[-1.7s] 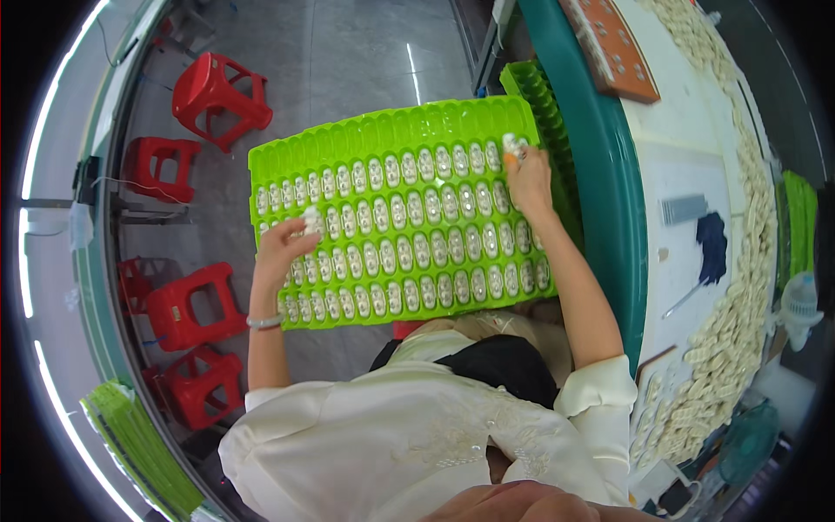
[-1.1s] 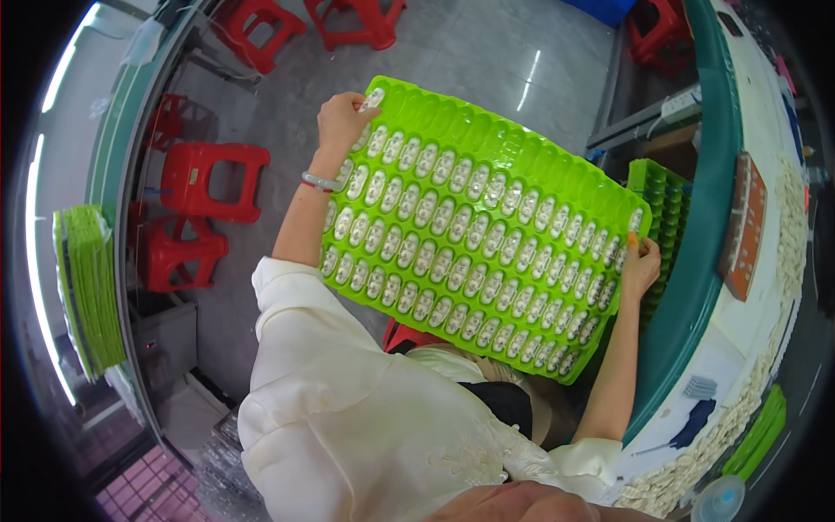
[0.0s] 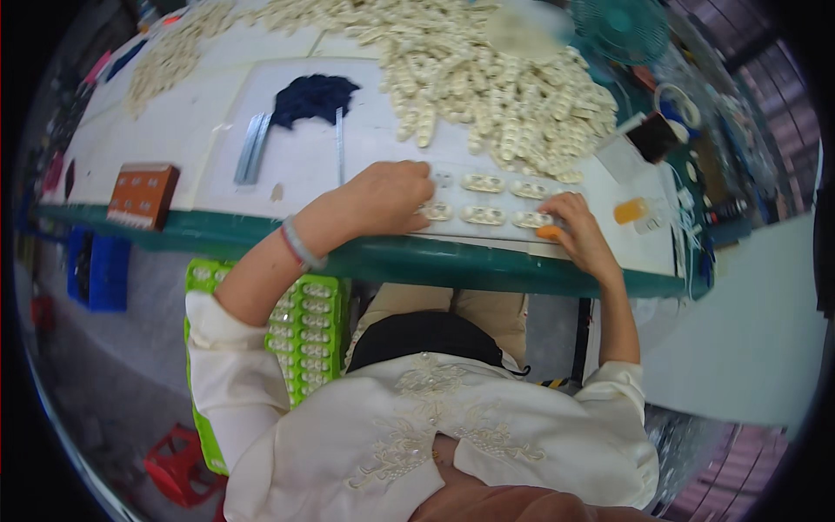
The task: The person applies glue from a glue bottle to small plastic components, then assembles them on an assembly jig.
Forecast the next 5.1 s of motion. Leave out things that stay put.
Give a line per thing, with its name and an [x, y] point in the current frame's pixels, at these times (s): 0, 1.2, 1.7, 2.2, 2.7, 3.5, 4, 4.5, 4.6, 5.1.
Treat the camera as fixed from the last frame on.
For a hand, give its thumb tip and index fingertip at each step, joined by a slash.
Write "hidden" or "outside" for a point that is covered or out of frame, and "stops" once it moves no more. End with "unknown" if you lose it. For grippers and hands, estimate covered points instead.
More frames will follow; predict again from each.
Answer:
cream oval plastic component: [484, 215] [221, 469] [218, 461] hidden hidden [215, 458] stops
cream oval plastic component: [532, 219] [201, 286] stops
cream oval plastic component: hidden hidden hidden hidden [484, 184] [233, 293] [265, 469] [214, 447] [217, 450] hidden
cream oval plastic component: [531, 189] [531, 189] [531, 189] [531, 189] [531, 189] [309, 295] [201, 298] stops
left hand: [418, 223]/[421, 201] [228, 462]/[231, 470] [223, 453]/[224, 461] [184, 387]/[187, 386] [482, 195]/[479, 166] [253, 305]/[234, 290] [271, 473]/[270, 472] [221, 442]/[218, 451] [224, 445]/[220, 455] [186, 374]/[174, 372]
right hand: [554, 233]/[545, 214] [217, 277]/[221, 257] [328, 286]/[327, 282] [372, 316]/[355, 310] [578, 209]/[584, 185] [336, 306]/[322, 266] [213, 300]/[204, 281] [291, 298]/[286, 291] [319, 288]/[315, 281] [442, 283]/[436, 262]

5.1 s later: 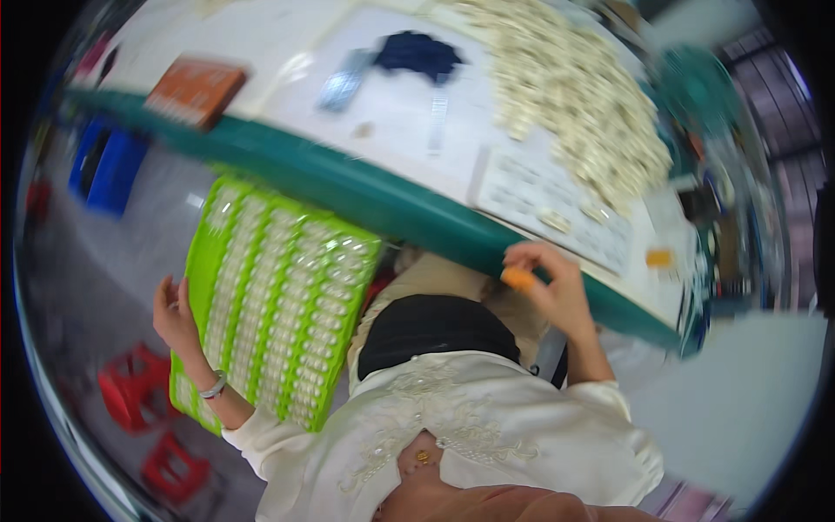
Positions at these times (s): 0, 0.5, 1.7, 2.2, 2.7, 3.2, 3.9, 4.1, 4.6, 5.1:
cream oval plastic component: [555, 222] [558, 230] [242, 378] [188, 360] [189, 351] hidden hidden hidden hidden hidden
cream oval plastic component: [595, 213] [595, 213] [234, 221] [232, 213] [232, 213] hidden hidden hidden hidden hidden
cream oval plastic component: hidden hidden hidden hidden hidden hidden [522, 120] [525, 144] [536, 157] [549, 147]
cream oval plastic component: hidden hidden hidden hidden hidden hidden hidden hidden [559, 142] [598, 183]
left hand: [185, 284]/[172, 278] [542, 237]/[550, 215] [253, 388]/[248, 384] [194, 359]/[189, 369] [197, 349]/[191, 361] [165, 243]/[155, 239] [518, 151]/[503, 116] [507, 146]/[515, 124] [513, 155]/[541, 146] [529, 153]/[556, 140]
right hand: [511, 278]/[513, 256] [601, 241]/[608, 216] [232, 234]/[233, 209] [265, 234]/[266, 215] [366, 262]/[360, 252] [498, 288]/[495, 261] [550, 116]/[547, 87] [547, 155]/[537, 128] [554, 172]/[549, 150] [603, 198]/[603, 175]

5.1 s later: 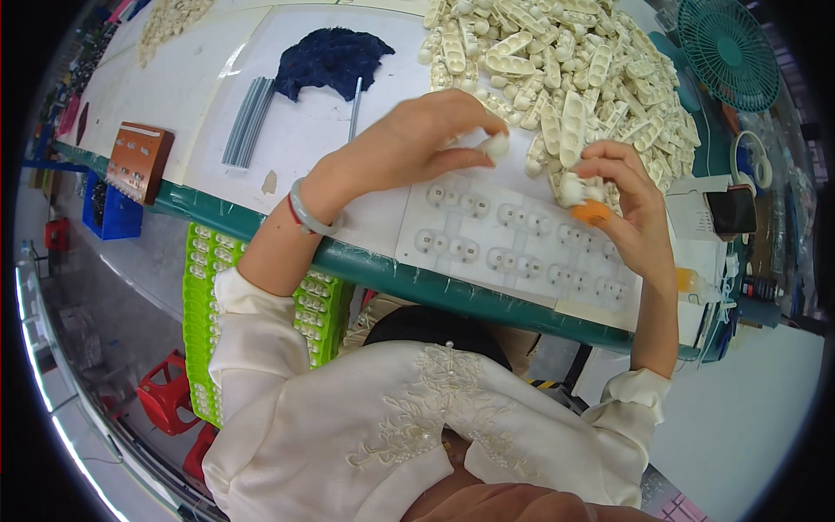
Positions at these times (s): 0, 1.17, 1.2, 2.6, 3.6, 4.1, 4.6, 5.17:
cream oval plastic component: [494, 146] [506, 218] [495, 230] hidden hidden hidden [440, 190] [440, 190]
cream oval plastic component: [574, 189] [566, 268] [562, 261] [573, 236] stops
cream oval plastic component: hidden hidden hidden [537, 229] [519, 239] [530, 236] [532, 219] [518, 214]
left hand: [468, 159]/[503, 136] [464, 224]/[513, 205] [453, 234]/[503, 215] [537, 219]/[540, 203] [502, 251]/[523, 226] [511, 246]/[526, 220] [519, 234]/[532, 208] [454, 140]/[457, 113]
right hand: [585, 208]/[581, 176] [573, 285]/[579, 256] [571, 279]/[579, 251] [586, 253]/[585, 225] [589, 289]/[594, 282] [575, 296]/[578, 266] [596, 236]/[597, 204] [649, 232]/[664, 200]

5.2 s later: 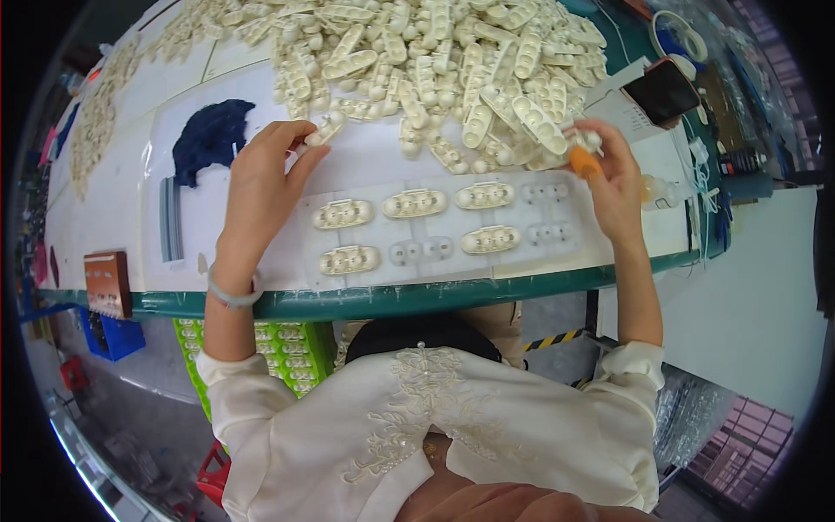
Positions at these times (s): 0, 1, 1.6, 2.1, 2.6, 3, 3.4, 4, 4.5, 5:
cream oval plastic component: [324, 130] [424, 250] stops
cream oval plastic component: [584, 141] [547, 191] stops
cream oval plastic component: hidden [533, 136] [553, 232] stops
left hand: [328, 160]/[319, 134] [497, 151]/[523, 126] [482, 212]/[509, 181] [482, 209]/[494, 180] [475, 209]/[480, 171] [359, 232]/[355, 188] [337, 288]/[320, 245] [339, 291]/[317, 245] [343, 275]/[329, 243] [319, 224]/[310, 186]
right hand: [575, 158]/[578, 118] [533, 161]/[532, 115] [554, 252]/[545, 236] [553, 253]/[553, 211] [576, 200]/[579, 170] [569, 201]/[559, 173] [520, 251]/[514, 220] [527, 241]/[519, 218] [523, 250]/[521, 219] [667, 263]/[680, 249]

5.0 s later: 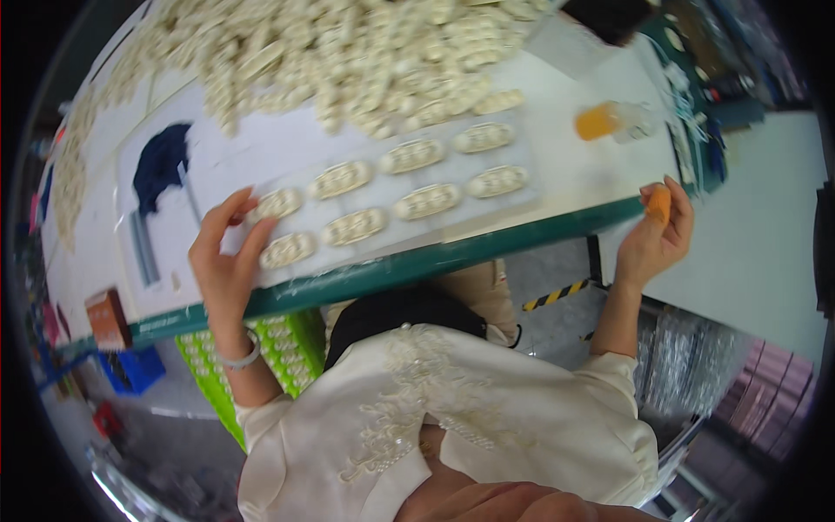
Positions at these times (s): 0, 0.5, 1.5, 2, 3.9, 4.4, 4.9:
clear glue bottle with green needle tip: [633, 129] [633, 129] [597, 111] [633, 156] [344, 234] [335, 242] [342, 231]
left hand: [262, 224]/[245, 191] [242, 227]/[231, 199] outside [476, 168]/[475, 132] [259, 423]/[315, 381] [521, 467]/[578, 389] unknown
right hand: [649, 197]/[662, 179] [616, 139]/[653, 125] [651, 148]/[606, 95] [673, 184]/[640, 133] [351, 222]/[380, 189] [353, 231]/[364, 197] [359, 229]/[370, 194]

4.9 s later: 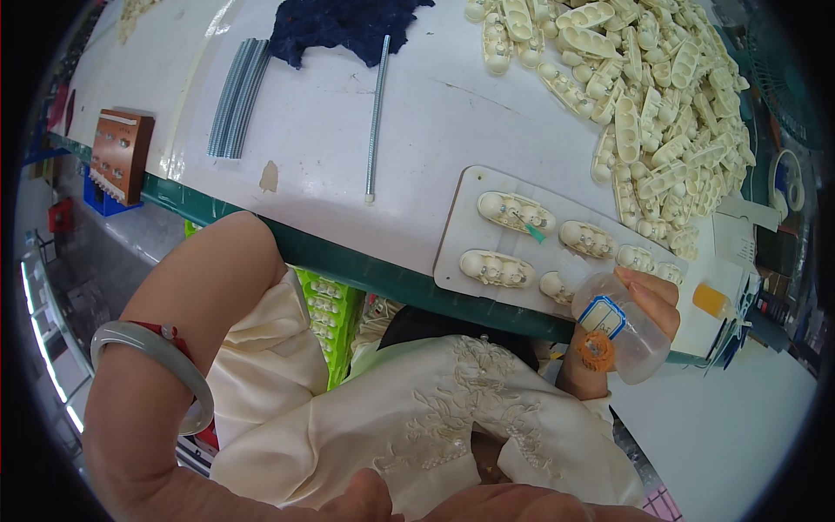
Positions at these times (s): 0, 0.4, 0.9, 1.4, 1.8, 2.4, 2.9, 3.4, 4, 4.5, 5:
clear glue bottle with green needle tip: [618, 328] [640, 340] [621, 328] [642, 348] [657, 359] [674, 364] [664, 355] [671, 361] [678, 358] [683, 362] [593, 376]
right hand: [591, 305]/[627, 291] [606, 313]/[648, 303] [595, 313]/[634, 292] [622, 323]/[654, 319] [641, 331]/[666, 330] [678, 358]/[684, 338] [657, 327]/[676, 331] [665, 326]/[684, 334] [679, 343]/[690, 336] [687, 366]/[692, 342] [561, 390]/[609, 353]

